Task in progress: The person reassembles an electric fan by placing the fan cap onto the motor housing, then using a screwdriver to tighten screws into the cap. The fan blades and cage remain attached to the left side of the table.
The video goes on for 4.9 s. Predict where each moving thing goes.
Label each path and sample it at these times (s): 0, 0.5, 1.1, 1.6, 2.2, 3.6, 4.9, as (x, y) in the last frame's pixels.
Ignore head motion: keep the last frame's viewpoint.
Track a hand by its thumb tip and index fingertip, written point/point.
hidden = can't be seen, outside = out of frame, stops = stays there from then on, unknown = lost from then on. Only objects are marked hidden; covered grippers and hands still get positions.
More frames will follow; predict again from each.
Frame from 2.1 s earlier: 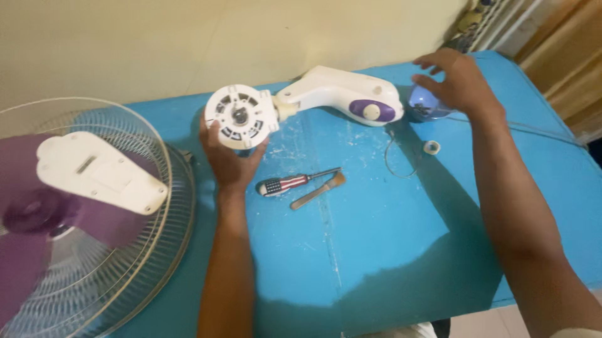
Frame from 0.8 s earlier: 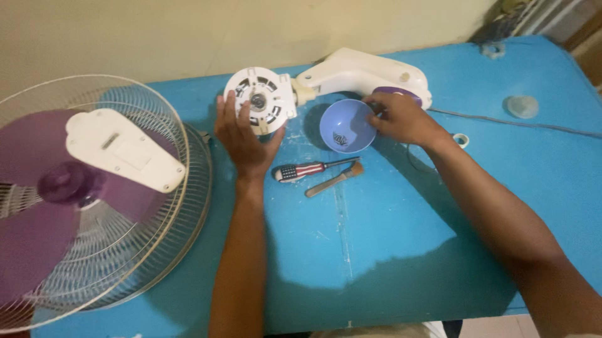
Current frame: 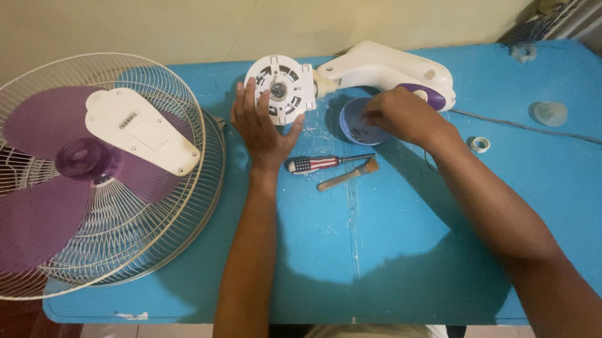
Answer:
white fan motor and arm assembly: (340, 72) (343, 71) (347, 70) (347, 72) (351, 68) (351, 59) (355, 64)
left hand: (304, 114)/(268, 91) (304, 113)/(265, 90) (305, 117)/(258, 82) (305, 115)/(250, 75) (308, 116)/(259, 70) (310, 105)/(270, 64) (345, 128)/(342, 124)
right hand: (368, 122)/(364, 115) (342, 103)/(319, 61) (339, 90)/(326, 65) (342, 83)/(328, 63) (343, 76)/(328, 55) (333, 67)/(330, 47) (345, 63)/(333, 46)

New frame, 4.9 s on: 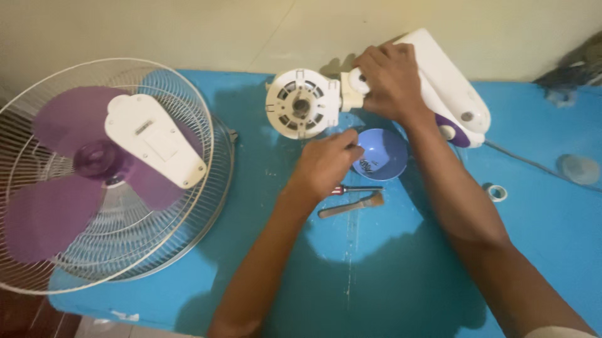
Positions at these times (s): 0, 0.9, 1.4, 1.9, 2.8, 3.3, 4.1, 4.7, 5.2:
left hand: (358, 155)/(356, 151) (377, 149)/(375, 150) (368, 151)/(367, 151) (383, 154)/(379, 156) (291, 92)/(289, 88) (293, 93)/(294, 88) (293, 89)/(294, 85) (292, 88)/(291, 83) (298, 98)/(300, 93)
right hand: (367, 85)/(357, 67) (367, 87)/(360, 69) (368, 87)/(358, 69) (368, 86)/(357, 64) (354, 94)/(357, 72) (358, 94)/(357, 72) (360, 94)/(356, 69) (354, 95)/(356, 71) (360, 93)/(354, 71)

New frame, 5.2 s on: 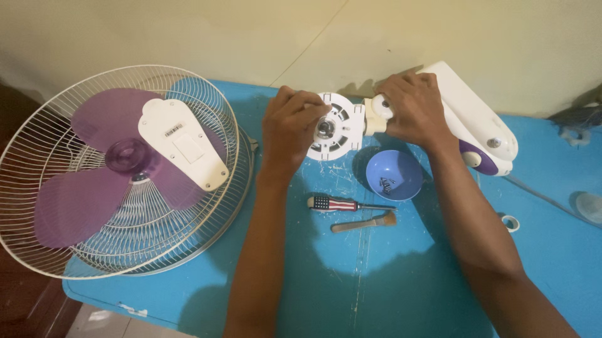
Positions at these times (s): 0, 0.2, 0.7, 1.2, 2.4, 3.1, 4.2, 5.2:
flag-patterned screwdriver: (342, 204) (342, 204) (342, 204) (342, 204) (304, 204) (301, 87) (314, 87) (353, 91)
left hand: (326, 113)/(329, 109) (328, 115)/(330, 110) (329, 116)/(329, 112) (323, 111)/(324, 103) (300, 206)/(294, 180) (310, 83)/(277, 45) (324, 86)/(295, 45) (379, 81)/(360, 49)

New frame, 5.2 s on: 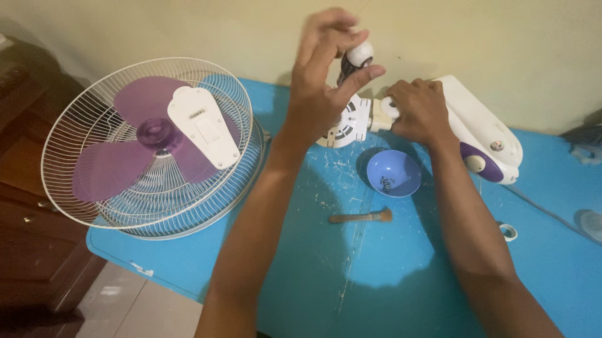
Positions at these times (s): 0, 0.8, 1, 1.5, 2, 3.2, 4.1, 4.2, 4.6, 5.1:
flag-patterned screwdriver: (351, 68) (340, 65) (329, 72) (339, 63) (341, 65) (329, 71) (347, 61) (351, 64) (330, 37) (351, 52)
left hand: (378, 69)/(361, 38) (347, 64)/(351, 33) (348, 54)/(334, 37) (355, 63)/(343, 23) (369, 62)/(348, 32) (356, 52)/(337, 36) (375, 50)/(351, 33) (385, 59)/(364, 34) (343, 20)/(343, 12) (380, 27)/(370, 33)
right hand: (392, 115)/(388, 99) (400, 115)/(390, 97) (401, 114)/(389, 95) (398, 116)/(390, 97) (400, 112)/(390, 96) (393, 118)/(385, 101) (394, 120)/(386, 104) (393, 119)/(387, 104) (395, 121)/(386, 103) (384, 127)/(382, 107)

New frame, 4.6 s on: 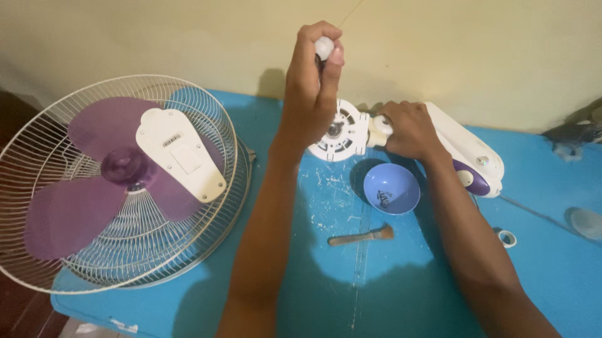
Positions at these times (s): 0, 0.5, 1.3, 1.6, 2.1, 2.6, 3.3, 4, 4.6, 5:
white fan motor and arm assembly: (398, 131) (399, 135) (394, 144) (395, 144) (394, 154) stops
flag-patterned screwdriver: (325, 66) (348, 80) (343, 212) (343, 215) (331, 226) (341, 232) (334, 230) stops
left hand: (339, 48)/(339, 39) (379, 55)/(368, 60) (359, 232)/(362, 227) (362, 246)/(369, 250) (341, 254)/(349, 256) (341, 282)/(351, 268) (337, 272)/(345, 261) (334, 274)/(345, 261) (334, 276)/(341, 265) (332, 273)/(336, 268)
right hand: (388, 136)/(377, 117) (377, 142)/(374, 122) (387, 157)/(373, 138) (386, 159)/(373, 137) (356, 226)/(357, 203) (341, 226)/(331, 213) (339, 222)/(330, 206) (341, 223)/(331, 208) (336, 248)/(338, 225) (333, 244)/(329, 233)

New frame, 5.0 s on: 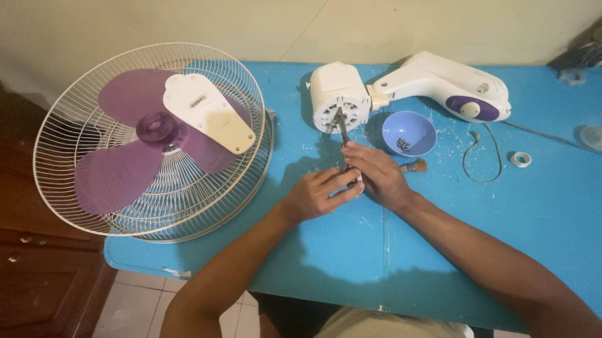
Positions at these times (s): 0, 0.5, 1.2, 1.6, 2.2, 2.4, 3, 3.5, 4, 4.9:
left hand: (354, 194)/(358, 185) (355, 191)/(366, 184) (357, 189)/(363, 184) (363, 198)/(366, 184) (349, 189)/(364, 182) (361, 194)/(355, 181) (350, 186)/(357, 176) (348, 183)/(360, 176) (360, 189)/(349, 175) (353, 192)/(349, 180)

